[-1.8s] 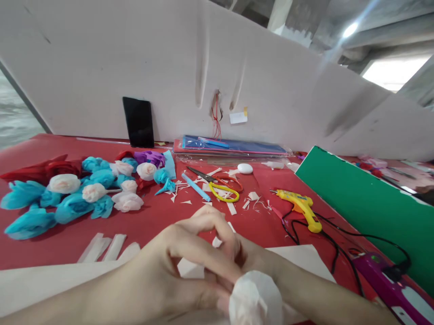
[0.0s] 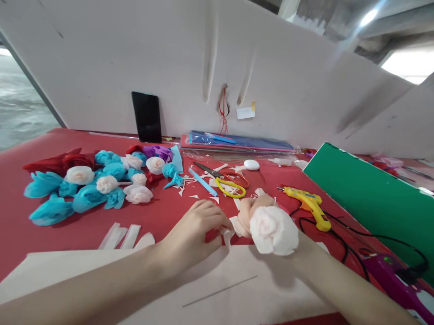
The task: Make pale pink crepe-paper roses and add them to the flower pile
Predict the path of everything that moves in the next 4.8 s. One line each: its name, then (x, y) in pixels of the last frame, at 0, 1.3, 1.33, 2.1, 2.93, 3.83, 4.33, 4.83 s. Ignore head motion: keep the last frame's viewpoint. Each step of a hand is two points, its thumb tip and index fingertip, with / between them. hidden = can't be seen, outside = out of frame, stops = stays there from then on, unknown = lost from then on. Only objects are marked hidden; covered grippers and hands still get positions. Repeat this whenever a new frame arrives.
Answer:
pale pink crepe-paper rose: (273, 230) (248, 197) (248, 197) (251, 252) (235, 246) (246, 245) (232, 225) (231, 218)
pale pink crepe-paper petal: (227, 236) (225, 206) (225, 206) (238, 214) (258, 205) (250, 207) (260, 194) (262, 194)
left hand: (216, 232)/(228, 238) (205, 196)/(221, 201) (207, 192)/(221, 194) (228, 220)/(230, 231) (224, 205)/(215, 213) unknown
right hand: (254, 216)/(256, 232) (244, 199)/(242, 202) (244, 199)/(243, 202) (246, 231)/(247, 231) (235, 235)/(251, 227) (241, 225)/(242, 203) (235, 228)/(238, 220) (243, 221)/(243, 224)

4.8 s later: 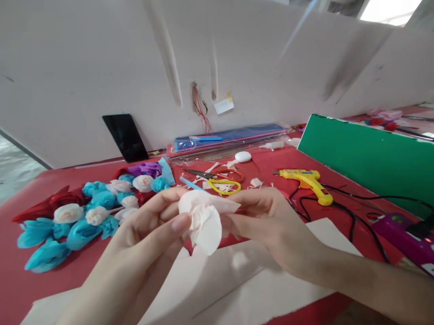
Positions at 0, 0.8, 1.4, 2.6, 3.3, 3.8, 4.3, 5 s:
pale pink crepe-paper rose: (204, 226) (203, 210) (201, 213) (199, 251) (190, 252) (197, 257) hidden hidden
left hand: (196, 212)/(195, 196) (212, 221)/(213, 228) (206, 221)/(212, 230) (209, 262)/(198, 207) (192, 254)/(214, 219) (190, 263)/(218, 232) (195, 258)/(218, 243) (187, 252)/(221, 243)
right hand: (210, 228)/(217, 229) (206, 219)/(206, 229) (202, 234)/(208, 245) (224, 233)/(217, 249) (221, 258)/(210, 256) (219, 269)/(211, 266) (222, 266)/(214, 263) (223, 258)/(218, 269)

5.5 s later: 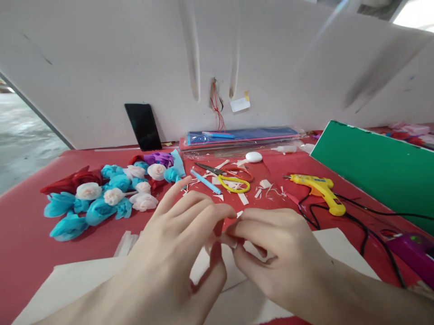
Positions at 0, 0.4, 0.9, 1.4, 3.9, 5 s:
pale pink crepe-paper rose: (213, 246) (214, 245) (212, 244) (212, 244) hidden (232, 205)
left hand: (208, 241)/(233, 231) (203, 241)/(233, 232) (203, 241)/(217, 252) (199, 245)/(225, 238) unknown
right hand: (235, 242)/(225, 252) (237, 242)/(229, 254) (238, 241)/(221, 249) (238, 245)/(214, 249) (232, 229)/(221, 235) (233, 223)/(225, 229)

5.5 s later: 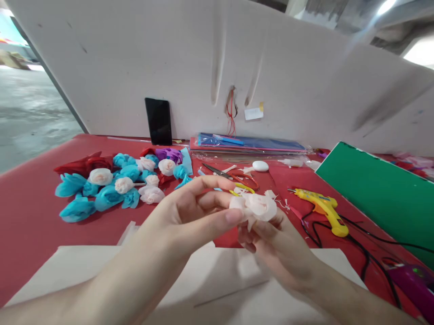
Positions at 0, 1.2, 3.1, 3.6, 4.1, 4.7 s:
pale pink crepe-paper rose: (255, 209) (260, 238) (247, 266) (242, 263) (243, 274) (249, 276)
left hand: (241, 206)/(238, 194) (236, 216)/(240, 222) unknown
right hand: (247, 223)/(247, 227) (263, 229)/(246, 230) (279, 245)/(251, 245) (264, 247)/(251, 245) (257, 255)/(242, 259) (257, 264)/(244, 268)

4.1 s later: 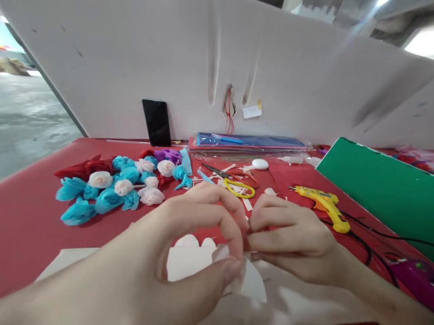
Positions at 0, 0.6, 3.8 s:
right hand: (254, 254)/(240, 258) (253, 263)/(242, 268) (247, 255)/(249, 274)

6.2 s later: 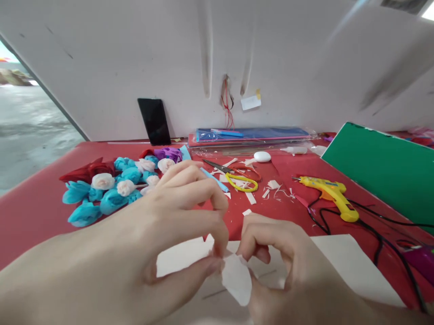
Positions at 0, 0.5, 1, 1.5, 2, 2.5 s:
pale pink crepe-paper rose: (234, 275) (231, 286) (233, 277) (237, 256) (245, 228) (241, 230)
right hand: (243, 272)/(254, 279) (239, 288)/(248, 289) (230, 284)/(253, 280) (234, 265)/(255, 264) (240, 240)/(238, 253) (232, 251)/(238, 265)

